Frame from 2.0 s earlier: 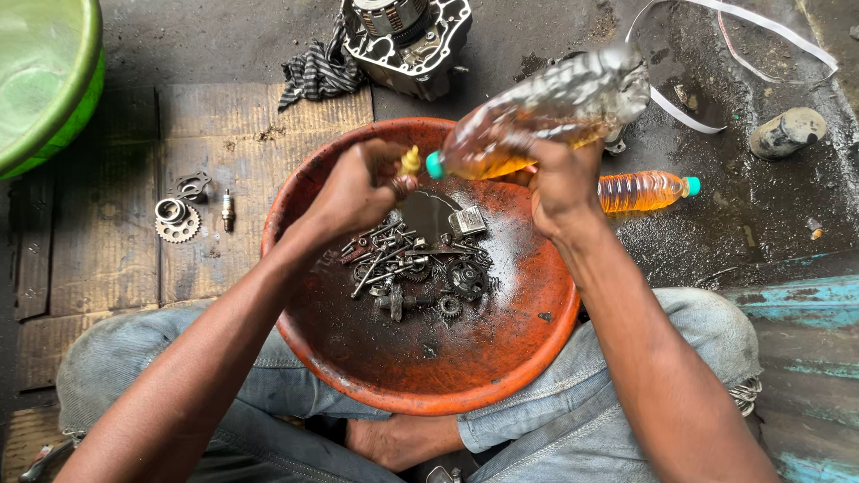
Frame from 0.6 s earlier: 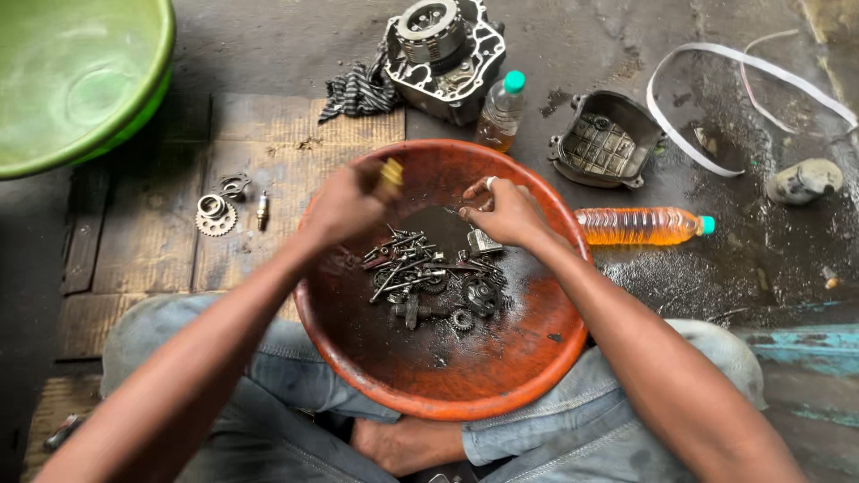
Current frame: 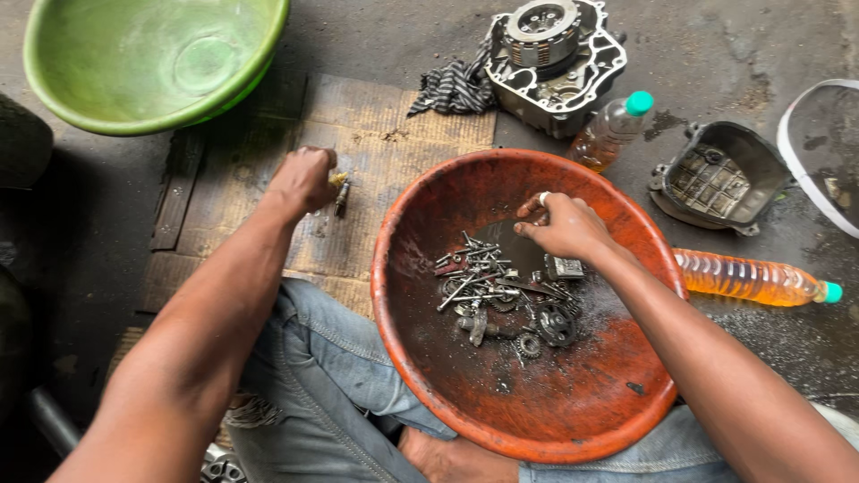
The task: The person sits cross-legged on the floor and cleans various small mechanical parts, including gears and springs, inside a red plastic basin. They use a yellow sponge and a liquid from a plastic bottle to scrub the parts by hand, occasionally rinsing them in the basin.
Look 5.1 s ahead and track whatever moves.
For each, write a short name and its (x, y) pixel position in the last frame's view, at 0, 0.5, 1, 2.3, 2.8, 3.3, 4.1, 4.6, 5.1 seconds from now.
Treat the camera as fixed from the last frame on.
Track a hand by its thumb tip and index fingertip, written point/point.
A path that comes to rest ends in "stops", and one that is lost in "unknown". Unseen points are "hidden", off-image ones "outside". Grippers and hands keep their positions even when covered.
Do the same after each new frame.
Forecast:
yellow brass cylindrical part: (334, 181) (311, 190) stops
small brush head with metal band: (565, 266) (546, 260) (528, 254) (513, 244) (525, 252) (517, 253) (504, 241) (503, 250) (524, 236)
left hand: (332, 182)/(326, 172) (432, 220)/(433, 208) (480, 269)/(487, 261) (478, 224)/(482, 247) (491, 238)/(490, 245) (491, 249)/(495, 240) (466, 238)/(481, 243) (474, 238)/(478, 249) (483, 236)/(491, 247)
right hand: (519, 228)/(526, 216) (529, 256)/(530, 237) (531, 262)/(527, 245) (507, 257)/(503, 236) (498, 255)/(502, 249) (504, 254)/(499, 249) (522, 253)/(518, 252) (501, 262)/(492, 238) (532, 241)/(508, 229)

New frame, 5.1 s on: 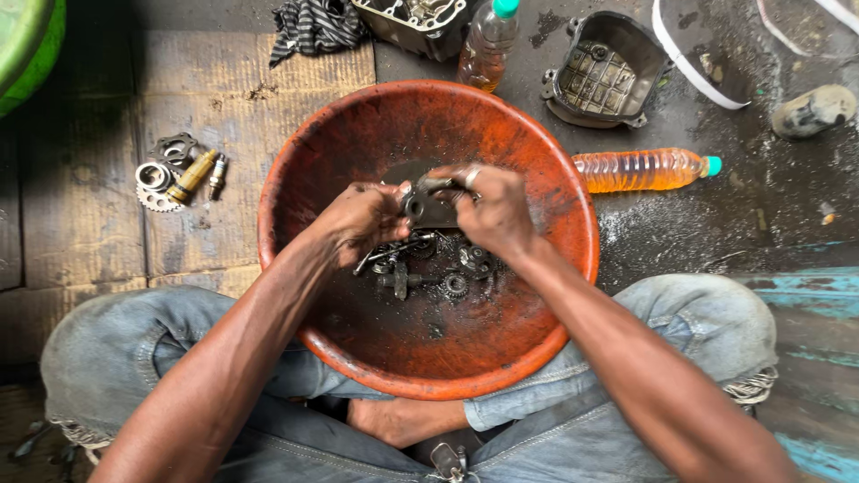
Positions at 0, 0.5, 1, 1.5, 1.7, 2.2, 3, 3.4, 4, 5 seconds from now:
small brush head with metal band: (436, 185) (442, 187) (427, 200) (437, 212) (456, 192) (442, 184) (479, 194) (470, 191) (456, 187) hidden
small round steel nut: (413, 207) (407, 202) (405, 198) (417, 209) (410, 201) (395, 191) stops
flat grey metal strip: hidden hidden hidden hidden hidden hidden (443, 198) (432, 183) (434, 205) (435, 198)
left hand: (403, 190)/(414, 200) (395, 201)/(410, 196) (397, 200)/(410, 196) (411, 208)/(416, 196) (402, 196)/(411, 187) (384, 195)/(397, 181) (389, 193)/(398, 177) (395, 197)/(401, 179) (403, 199)/(408, 181) (387, 197)/(407, 194)
right hand: (453, 186)/(426, 179) (466, 185)/(435, 175) (467, 202)/(434, 189) (438, 214)/(437, 224) (459, 204)/(450, 204) (473, 209)/(463, 190) (468, 196)/(464, 192) (452, 199)/(448, 177) (459, 207)/(450, 211) (449, 198)/(443, 199)

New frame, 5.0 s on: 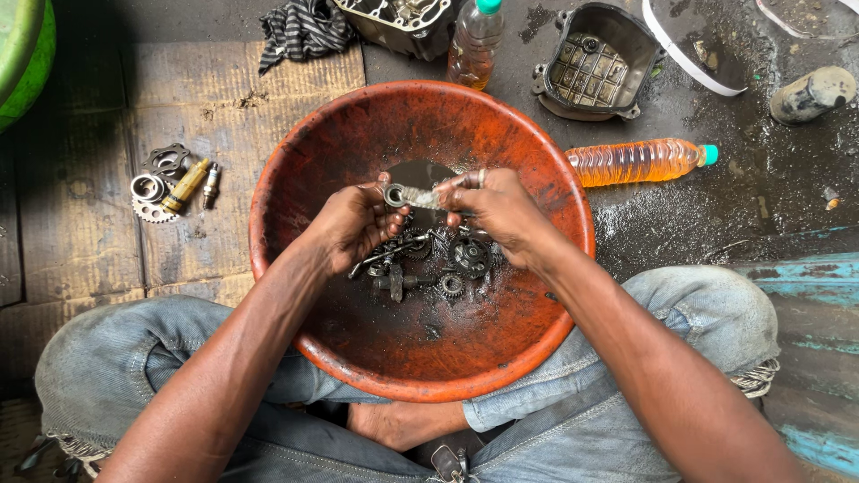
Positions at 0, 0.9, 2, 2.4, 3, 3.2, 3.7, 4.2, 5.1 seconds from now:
small brush head with metal band: hidden hidden (444, 189) (422, 182) (409, 189) (416, 194) (407, 197) (413, 203) (417, 189)
flat grey metal strip: (424, 199) (422, 209) (427, 259) stops
left hand: (382, 200)/(401, 196) (396, 181)/(409, 203) (368, 184)/(382, 186) (371, 183)/(385, 168) (385, 199)/(392, 182) (389, 195)/(391, 183) (391, 199)/(394, 184) (398, 200)/(403, 192) (392, 198)/(398, 184)
right hand: (442, 198)/(436, 199) (439, 208)/(433, 204) (449, 197)/(461, 182) (435, 187)/(439, 187) (413, 209)/(422, 181) (403, 196)/(429, 165) (408, 211)/(412, 195) (416, 223)/(417, 209) (415, 205)/(413, 193)

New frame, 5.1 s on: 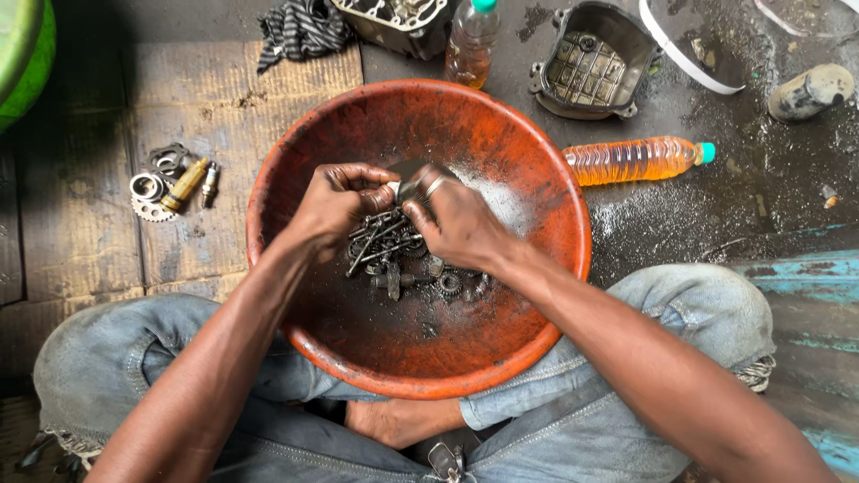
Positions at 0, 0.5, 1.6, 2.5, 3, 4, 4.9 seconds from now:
small brush head with metal band: (412, 188) (406, 198) (401, 197) (403, 183) (419, 187) (393, 207) (403, 203)
small round steel nut: (395, 192) (392, 198) (388, 196) (383, 190) (368, 192) (373, 216) hidden
left hand: (388, 197)/(394, 183) (379, 182)/(394, 201) (380, 169)/(402, 206) (380, 164)/(394, 203) (359, 173)/(373, 178) (379, 193)/(402, 176) (379, 188)/(394, 157)
right hand: (410, 204)/(409, 191) (419, 212)/(414, 198) (409, 214)/(393, 191) (428, 187)/(401, 186) (431, 199)/(441, 197) (422, 203)/(389, 201) (404, 220)/(403, 200)

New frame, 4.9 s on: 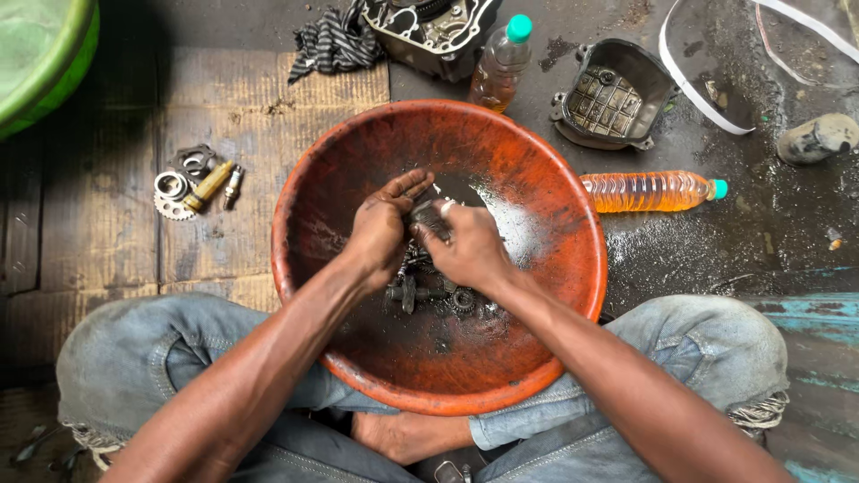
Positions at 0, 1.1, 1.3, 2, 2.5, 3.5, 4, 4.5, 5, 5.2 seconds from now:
small brush head with metal band: (429, 219) (447, 201) (462, 195) (458, 204) (452, 220) (433, 238) (439, 212) (467, 182) (459, 209) (453, 211)
dark steel gear with hub: hidden hidden hidden (445, 243) (426, 234) (418, 237) (423, 228) (418, 230) (407, 223) (406, 219)
left hand: (408, 202)/(423, 173) (406, 196)/(415, 185) (434, 252)/(437, 231) (439, 268)/(453, 222) (426, 199)/(444, 221) (413, 214)/(434, 220) (409, 207)/(424, 212) (414, 195)/(433, 212) (401, 196)/(420, 210) (412, 190)/(425, 211)
right hand: (430, 235)/(429, 215) (465, 215)/(453, 204) (469, 203)/(468, 197) (465, 218)/(478, 217) (448, 229)/(456, 212) (430, 249)/(430, 248) (434, 230)/(447, 217) (479, 200)/(484, 183) (467, 220)/(475, 209) (448, 221)/(450, 212)

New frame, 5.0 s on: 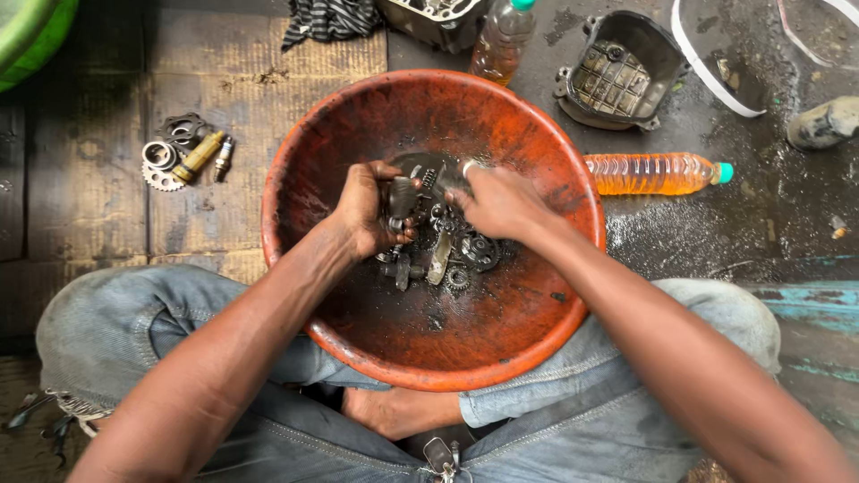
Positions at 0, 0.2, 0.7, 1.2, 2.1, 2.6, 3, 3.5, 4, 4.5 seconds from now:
small brush head with metal band: (455, 185) (448, 185) (443, 172) (434, 201) (445, 186) (447, 191) (441, 173) (417, 210) (450, 183) (440, 179)
dark steel gear with hub: (401, 197) (401, 193) (413, 200) (408, 197) (404, 207) (401, 201) (409, 207) (409, 220) (403, 186) (393, 180)
left hand: (396, 170)/(415, 184) (407, 163)/(419, 186) (408, 171)/(423, 188) (404, 171)/(418, 179) (411, 184)/(420, 206) (409, 176)/(421, 198) (410, 186)/(429, 199) (418, 197)/(441, 210) (406, 159)/(419, 169) (381, 157)/(407, 173)
right hand: (463, 196)/(471, 186) (442, 194)/(445, 187) (441, 178)/(450, 163) (426, 202)/(427, 195) (441, 197)/(452, 191) (457, 188)/(467, 187) (458, 183)/(448, 179) (452, 199)/(432, 191) (467, 184)/(477, 187) (447, 194)/(468, 206)

